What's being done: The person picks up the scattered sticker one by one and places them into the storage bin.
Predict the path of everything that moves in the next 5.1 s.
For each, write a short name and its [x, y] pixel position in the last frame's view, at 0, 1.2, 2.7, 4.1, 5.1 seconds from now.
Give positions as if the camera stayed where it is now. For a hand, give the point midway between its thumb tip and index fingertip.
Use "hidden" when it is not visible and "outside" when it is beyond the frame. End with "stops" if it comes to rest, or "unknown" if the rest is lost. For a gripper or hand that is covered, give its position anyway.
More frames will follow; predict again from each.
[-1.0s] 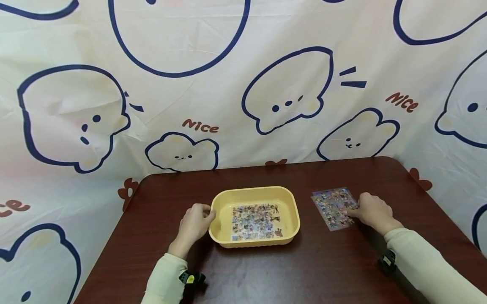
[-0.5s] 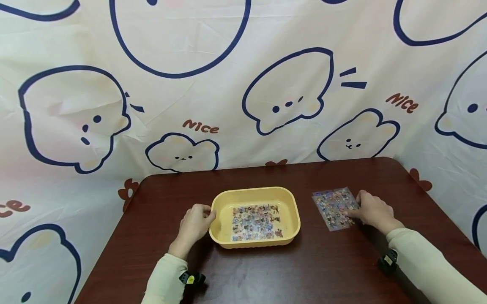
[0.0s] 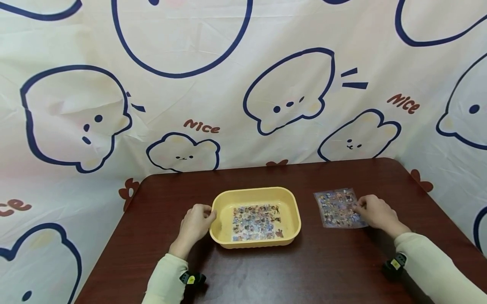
clear sticker sheet with small cartoon figures: [340, 209] [343, 205] [335, 198] [318, 200] [299, 205]
right hand: [352, 211] [354, 206] [347, 201] [329, 201] [308, 205]

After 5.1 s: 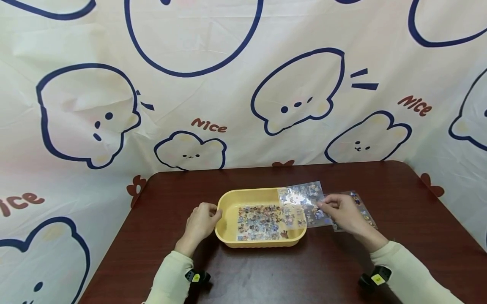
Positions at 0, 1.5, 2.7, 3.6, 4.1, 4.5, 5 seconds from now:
clear sticker sheet with small cartoon figures: [304, 206] [288, 207] [278, 212] [275, 218] stops
right hand: [314, 207] [296, 207] [283, 208] stops

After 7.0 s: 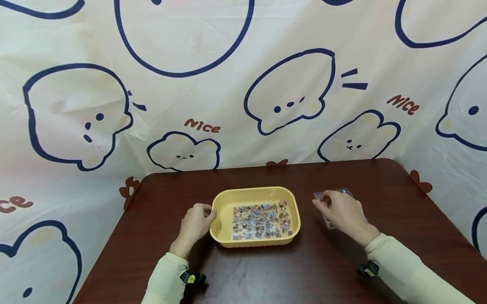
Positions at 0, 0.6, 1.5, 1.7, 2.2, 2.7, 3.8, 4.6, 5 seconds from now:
clear sticker sheet with pink cartoon girl: [339, 198] [339, 198] [339, 198] [339, 198] [339, 198] [337, 207] [336, 208] [338, 210] [340, 211]
right hand: [313, 201] [322, 206] [337, 211] [339, 209] [342, 215] [343, 216] [345, 208] [351, 205] [353, 206]

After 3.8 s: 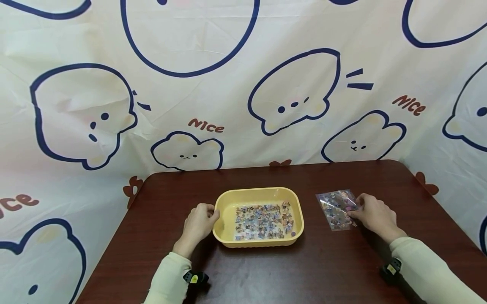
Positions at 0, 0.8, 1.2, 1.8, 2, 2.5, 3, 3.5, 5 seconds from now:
clear sticker sheet with pink cartoon girl: [341, 210] [343, 212] [345, 213] [347, 211] [347, 210] [347, 209] [345, 207] [341, 205] [318, 207]
right hand: [348, 209] [355, 206] [357, 207] [357, 206] [357, 206] [356, 205] [354, 202] [350, 200] [327, 202]

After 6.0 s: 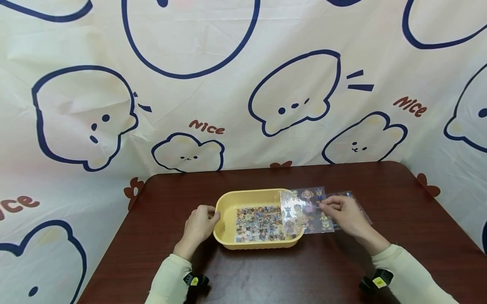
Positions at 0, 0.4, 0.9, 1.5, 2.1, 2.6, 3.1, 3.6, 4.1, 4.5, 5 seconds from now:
clear sticker sheet with pink cartoon girl: [306, 210] [300, 210] [291, 210] [281, 213] [275, 215] [271, 217] [267, 220] stops
right hand: [314, 206] [310, 205] [301, 206] [291, 208] [281, 210] [274, 212] [268, 213] [272, 219] [273, 211] [274, 210] [279, 209]

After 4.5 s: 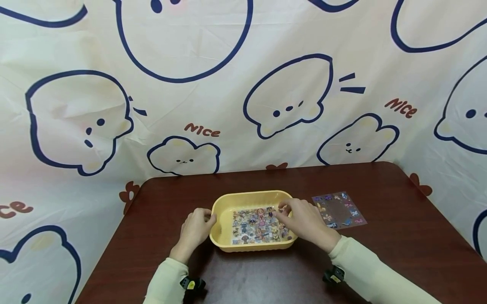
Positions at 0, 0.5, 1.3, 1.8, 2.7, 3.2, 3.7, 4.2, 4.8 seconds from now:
right hand: [270, 212] [275, 210] [284, 207] [291, 207] [299, 204] [306, 205] [311, 204] [316, 208] [324, 208]

